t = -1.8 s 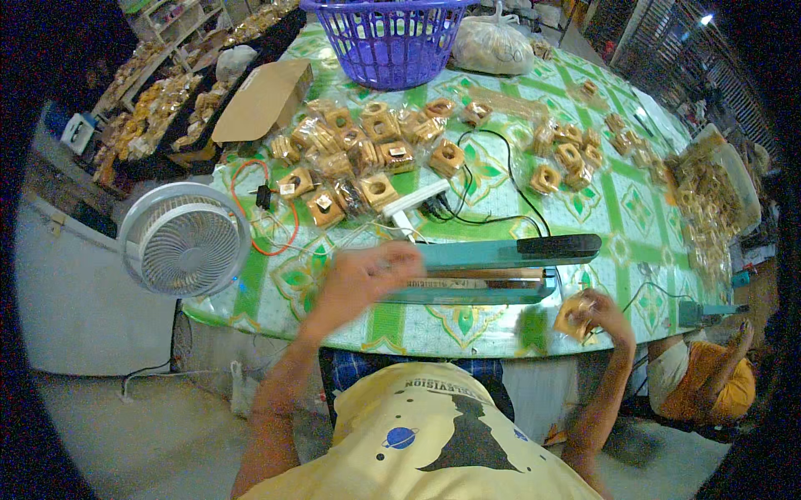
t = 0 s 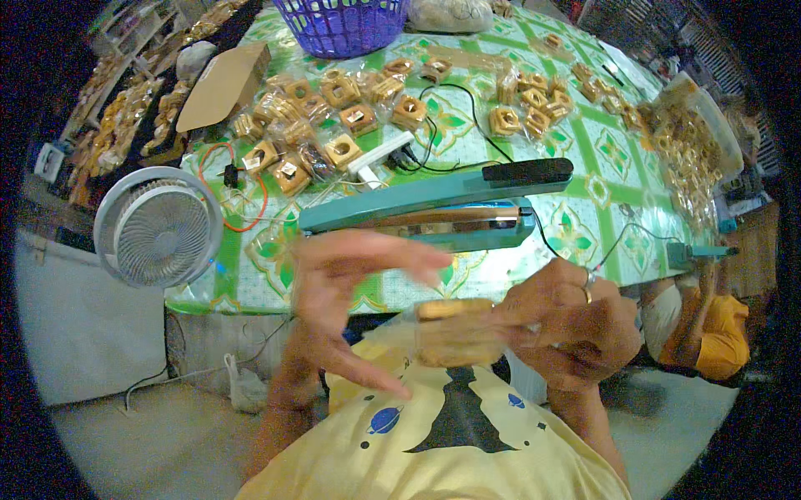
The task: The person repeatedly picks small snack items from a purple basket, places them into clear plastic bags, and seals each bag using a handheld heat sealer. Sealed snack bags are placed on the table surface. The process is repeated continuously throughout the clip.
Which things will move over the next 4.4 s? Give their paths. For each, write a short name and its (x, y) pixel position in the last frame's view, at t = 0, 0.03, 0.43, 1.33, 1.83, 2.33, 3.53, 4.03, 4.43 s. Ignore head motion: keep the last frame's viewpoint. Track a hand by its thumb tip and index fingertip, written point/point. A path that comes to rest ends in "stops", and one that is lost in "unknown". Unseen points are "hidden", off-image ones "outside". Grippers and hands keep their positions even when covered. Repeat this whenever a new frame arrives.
teal heat sealer: (428, 206) (428, 206) (428, 206) (416, 230) (416, 229) (417, 223) (423, 203) stops
clear bag of square biscuits: (456, 332) (457, 335) (458, 282) (444, 251) (443, 255) (441, 252) (567, 231) (494, 70) (494, 70)
left hand: (416, 373)/(429, 282) (423, 376)/(442, 277) (449, 292)/(453, 289) (434, 251)/(447, 257) (430, 255)/(443, 261) (432, 248)/(443, 251) (410, 279)/(421, 256) (281, 120)/(281, 115) (308, 97)/(305, 84)
right hand: (494, 327)/(505, 301) (494, 332)/(504, 305) (507, 157)/(515, 143) (482, 182)/(492, 182) (482, 181)/(490, 183) (487, 168)/(495, 169) (588, 215)/(589, 217) (572, 131)/(575, 132) (467, 122)/(463, 81)

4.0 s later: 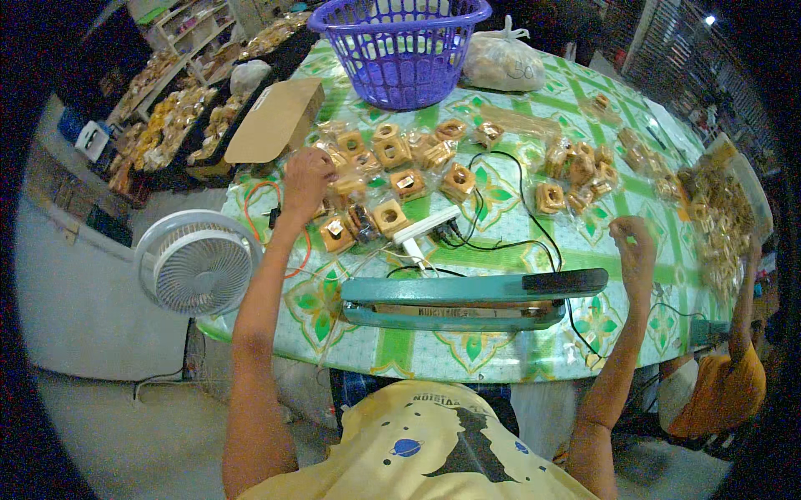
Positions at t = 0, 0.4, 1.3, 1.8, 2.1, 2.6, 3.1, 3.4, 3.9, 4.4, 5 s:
teal heat sealer: (463, 296) (463, 296) (463, 296) (460, 296) (452, 305) (450, 309) (450, 304) (459, 301) (466, 301) stops
clear bag of square biscuits: hidden (390, 220) (464, 410) (471, 335) (468, 335) (464, 344) (465, 337) (467, 331) (477, 366) (518, 271) (549, 169)
left hand: (331, 179)/(331, 173) (363, 199)/(361, 188) (453, 448)/(480, 375) (468, 341)/(475, 340) (466, 335)/(473, 339) (462, 341)/(470, 342) (464, 339)/(473, 339) (464, 339)/(472, 337) (474, 388)/(477, 368) (366, 221)/(366, 207) (360, 204)/(357, 201)
right hand: (614, 226)/(616, 227) (517, 260)/(520, 218) (501, 414)/(519, 420) (528, 247)/(538, 240) (517, 266)/(524, 265) (516, 270)/(526, 266) (522, 264)/(531, 261) (542, 242)/(548, 237) (489, 379)/(503, 333) (618, 273)/(624, 257) (634, 280)/(638, 266)

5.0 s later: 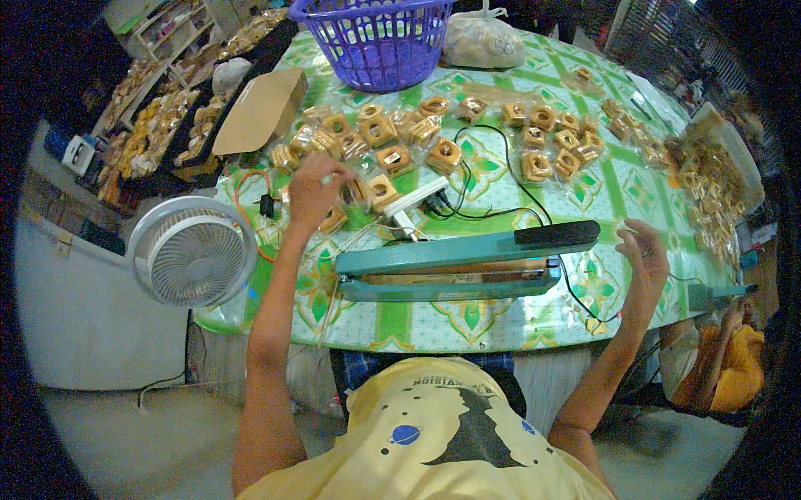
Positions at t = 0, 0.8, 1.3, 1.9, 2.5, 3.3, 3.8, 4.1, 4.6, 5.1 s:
teal heat sealer: (456, 260) (456, 260) (456, 260) (456, 260) (454, 267) (448, 276) (447, 272) (459, 262) stops
clear bag of square biscuits: (350, 191) (454, 363) (475, 344) (464, 358) (473, 297) (470, 306) (472, 299) (474, 300) (491, 338) (608, 250)
left hand: (348, 180)/(345, 177) (468, 369)/(444, 348) (442, 354)/(435, 341) (463, 383)/(474, 329) (461, 294)/(464, 302) (457, 305)/(460, 311) (459, 298)/(463, 305) (463, 301)/(466, 303) (480, 353)/(484, 332) (347, 241)/(341, 222)
right hand: (626, 234)/(629, 221) (491, 369)/(506, 349) (509, 364)/(524, 341) (494, 341)/(497, 332) (512, 219)/(521, 218) (504, 234)/(515, 235) (509, 225)/(519, 222) (534, 202)/(538, 196) (507, 308)/(511, 298) (625, 227)/(626, 232)

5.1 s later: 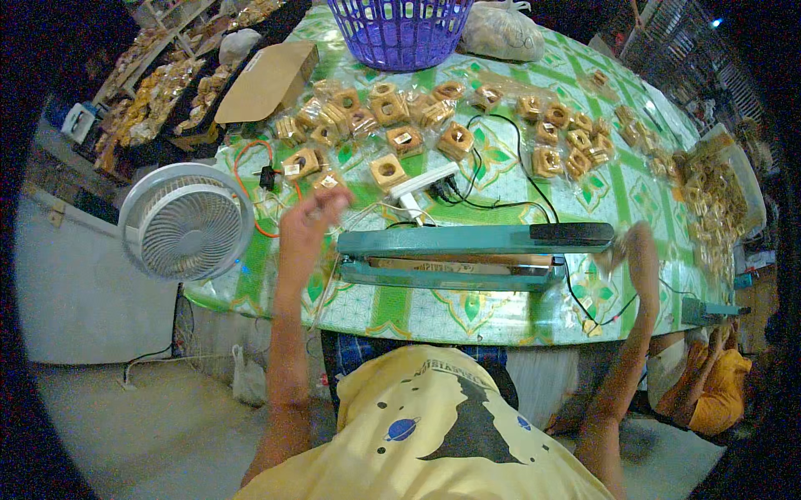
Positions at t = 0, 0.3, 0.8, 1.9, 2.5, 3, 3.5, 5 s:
clear bag of square biscuits: (329, 184) (333, 188) (455, 259) (460, 324) (475, 359) (447, 322) (445, 316) (463, 335)
left hand: (351, 220)/(346, 199) (340, 201)/(331, 164) (442, 295)/(463, 279) (455, 353)/(457, 302) (478, 384)/(493, 342) (453, 348)/(467, 303) (436, 347)/(451, 317) (454, 356)/(463, 321)
right hand: (631, 234)/(631, 238) (636, 195)/(637, 196) (441, 323)/(470, 230) (470, 340)/(477, 330) (488, 272)/(487, 278) (473, 338)/(471, 313) (470, 331)/(464, 310) (482, 310)/(486, 301)

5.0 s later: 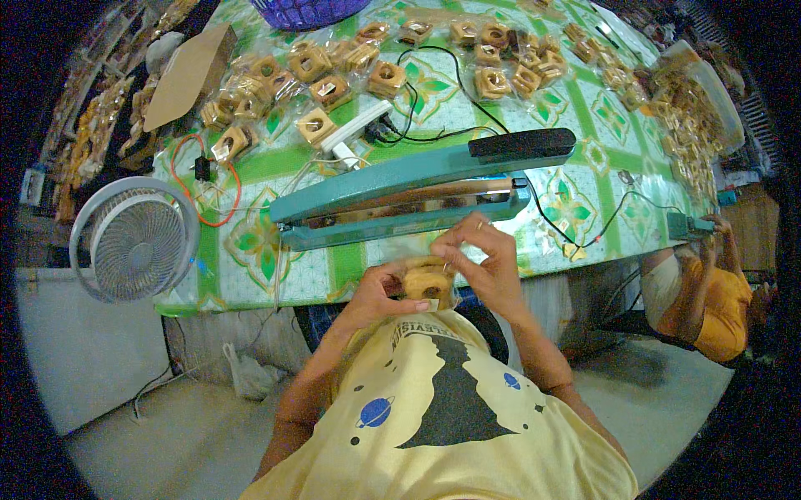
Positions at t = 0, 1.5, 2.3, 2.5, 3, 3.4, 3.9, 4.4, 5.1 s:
teal heat sealer: (411, 187) (402, 205) (408, 188) stops
clear bag of square biscuits: (427, 282) (425, 238) (429, 259) (432, 268) (424, 275) (397, 275) (402, 277) (393, 265) (391, 264)
left hand: (424, 306)/(427, 266) (407, 232)/(419, 236) (417, 259)/(421, 244) (423, 279)/(425, 253) (428, 279)/(419, 238) (371, 233)/(383, 233) (388, 242)/(397, 230) (401, 259)/(403, 254) (395, 260)/(393, 234)
right hand: (438, 251)/(439, 240) (468, 156)/(480, 159) (459, 206)/(458, 192) (451, 229)/(449, 210) (448, 269)/(451, 257) (454, 248)/(462, 236) (468, 235)/(446, 241) (409, 275)/(413, 256) (404, 272)/(411, 258)

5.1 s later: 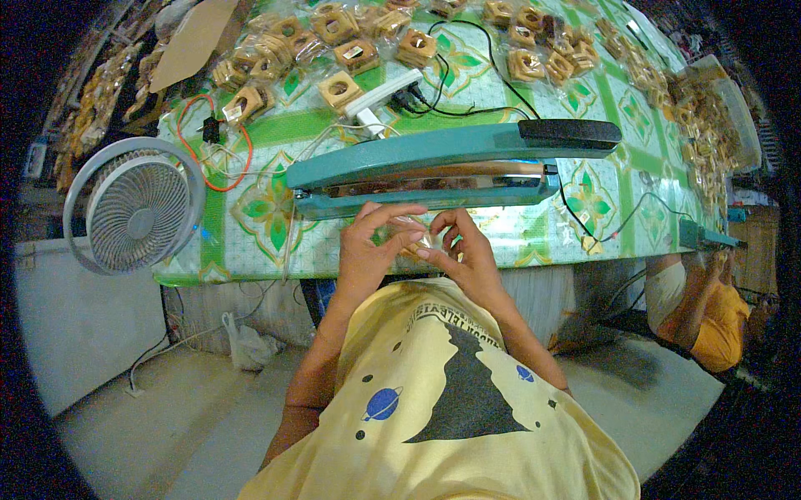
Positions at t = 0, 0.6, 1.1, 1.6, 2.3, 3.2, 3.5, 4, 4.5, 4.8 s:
left hand: (419, 237)/(418, 209) (413, 233)/(406, 236) (411, 237)/(412, 240) (416, 242)/(412, 244) (415, 247)/(412, 247) (407, 243)/(407, 240) (412, 241)/(409, 239) (402, 239)/(405, 246) stops
right hand: (425, 250)/(434, 236) (416, 253)/(428, 252) (419, 247)/(422, 243) (423, 254)/(433, 253) (422, 255)/(424, 255) (424, 244)/(425, 240) (416, 249)/(421, 250) (419, 250)/(417, 253) (431, 234)/(430, 244) (434, 276)/(439, 224)

